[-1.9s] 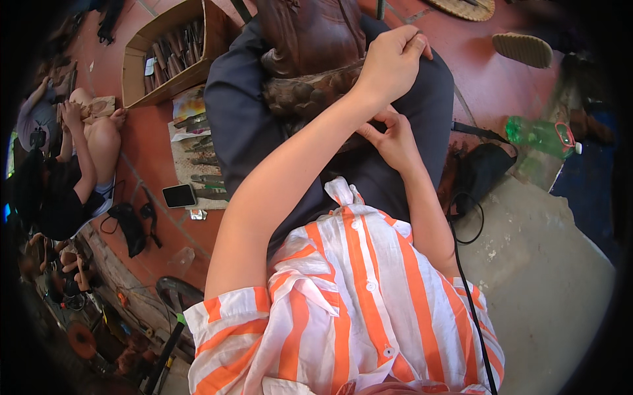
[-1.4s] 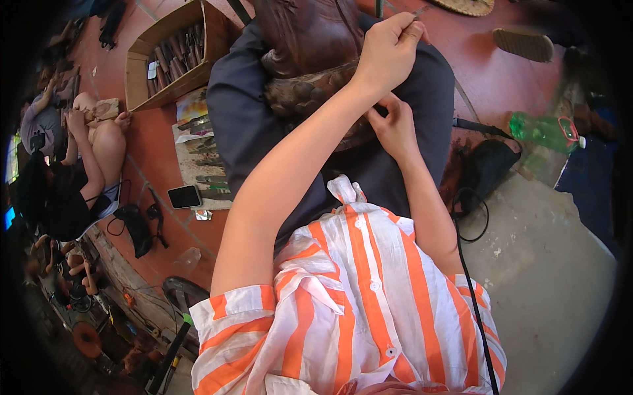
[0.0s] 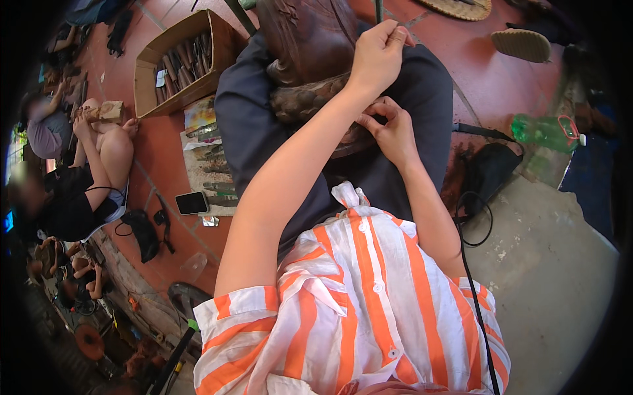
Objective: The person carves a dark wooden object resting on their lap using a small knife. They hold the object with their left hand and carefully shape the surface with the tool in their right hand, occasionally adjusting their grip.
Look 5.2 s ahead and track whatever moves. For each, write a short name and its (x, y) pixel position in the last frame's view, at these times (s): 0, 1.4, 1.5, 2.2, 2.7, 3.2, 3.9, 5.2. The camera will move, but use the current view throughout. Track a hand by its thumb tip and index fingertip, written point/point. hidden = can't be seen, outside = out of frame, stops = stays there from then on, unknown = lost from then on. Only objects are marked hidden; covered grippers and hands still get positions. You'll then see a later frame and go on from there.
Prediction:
flat metal carving chisel: (380, 118) (380, 122) (378, 121) (380, 116) (379, 117) (381, 119) (392, 132) (378, 119)
left hand: (405, 28)/(411, 43) (396, 24)/(405, 45) (392, 22)/(400, 43) (401, 23)/(407, 46) (402, 25)/(407, 46) (417, 37)/(417, 60) (483, 150)/(469, 147) (445, 162)/(446, 126)
right hand: (357, 118)/(365, 115) (358, 119)/(367, 117) (359, 117)/(366, 113) (359, 112)/(365, 107) (360, 114)/(364, 108) (358, 112)/(363, 107) (371, 131)/(372, 123) (365, 127)/(362, 115)

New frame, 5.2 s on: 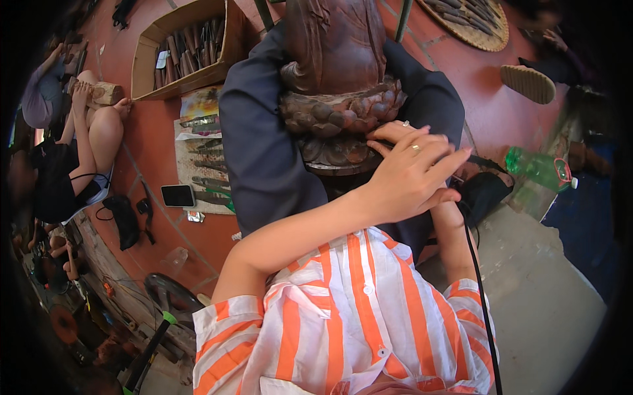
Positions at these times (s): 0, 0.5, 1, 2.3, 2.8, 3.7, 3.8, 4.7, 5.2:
flat metal carving chisel: (388, 145) (384, 141) (388, 152) (402, 199) (388, 153) (390, 145) (382, 138) (387, 139) (391, 148)
left hand: (447, 196)/(454, 163) (458, 183)/(439, 168) (465, 178)/(445, 165) (461, 237)/(446, 229) (463, 206)/(443, 188) (468, 172)/(441, 161) (463, 169)/(437, 159) (465, 173)/(440, 161) (469, 166)/(441, 156)
right hand: (372, 150)/(370, 137) (373, 152)/(372, 139) (377, 156)/(374, 146) (381, 198)/(382, 181) (375, 159)/(373, 136) (375, 153)/(370, 140) (370, 150)/(366, 136) (373, 151)/(373, 140) (377, 151)/(376, 138)

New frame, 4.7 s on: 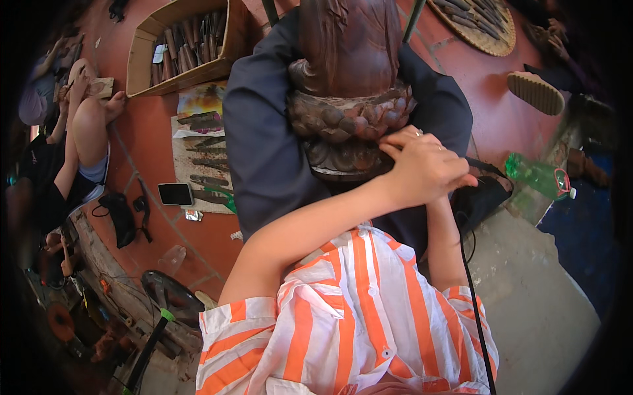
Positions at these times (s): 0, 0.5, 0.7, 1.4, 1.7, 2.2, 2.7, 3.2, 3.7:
flat metal carving chisel: (398, 148) (400, 157) (400, 173) (388, 205) (383, 187) (381, 166) stops
left hand: (474, 191)/(449, 175) (478, 184)/(451, 170) (476, 203)/(454, 189) (436, 266)/(445, 251) (444, 241)/(446, 229) (434, 86)/(436, 105) (429, 69)/(424, 102) stops
right hand: (382, 157)/(382, 146) (386, 158)/(385, 144) (381, 180)/(381, 169) (372, 204)/(374, 189) (369, 195)/(376, 174) (364, 155)/(365, 149) stops

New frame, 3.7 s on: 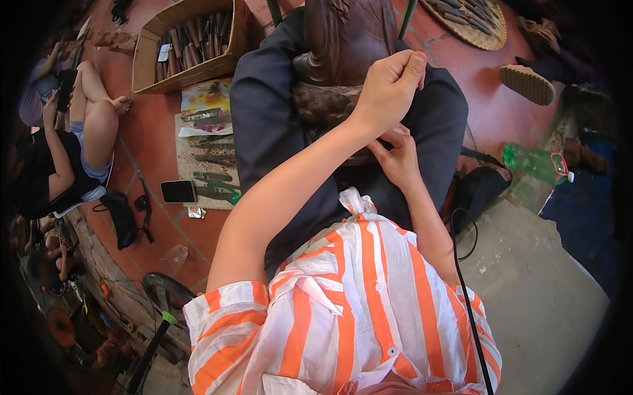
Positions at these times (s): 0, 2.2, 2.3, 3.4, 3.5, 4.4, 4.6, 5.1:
flat metal carving chisel: (386, 144) (424, 87) (441, 91) (470, 160) (462, 167) (385, 155) (378, 152) (373, 143)
left hand: (424, 51)/(420, 80) (389, 48)/(407, 35) (356, 36)/(373, 22) (339, 169)/(345, 149) (373, 194)/(387, 169) (445, 208)/(433, 189) (445, 203)/(427, 185) (445, 200)/(428, 181)
right hand: (366, 137)/(368, 133) (382, 131)/(380, 132) (401, 131)/(397, 131) (423, 146)/(424, 144) (412, 153)/(413, 150) (372, 156)/(369, 140) (371, 152)/(369, 136) (372, 155)/(373, 134)

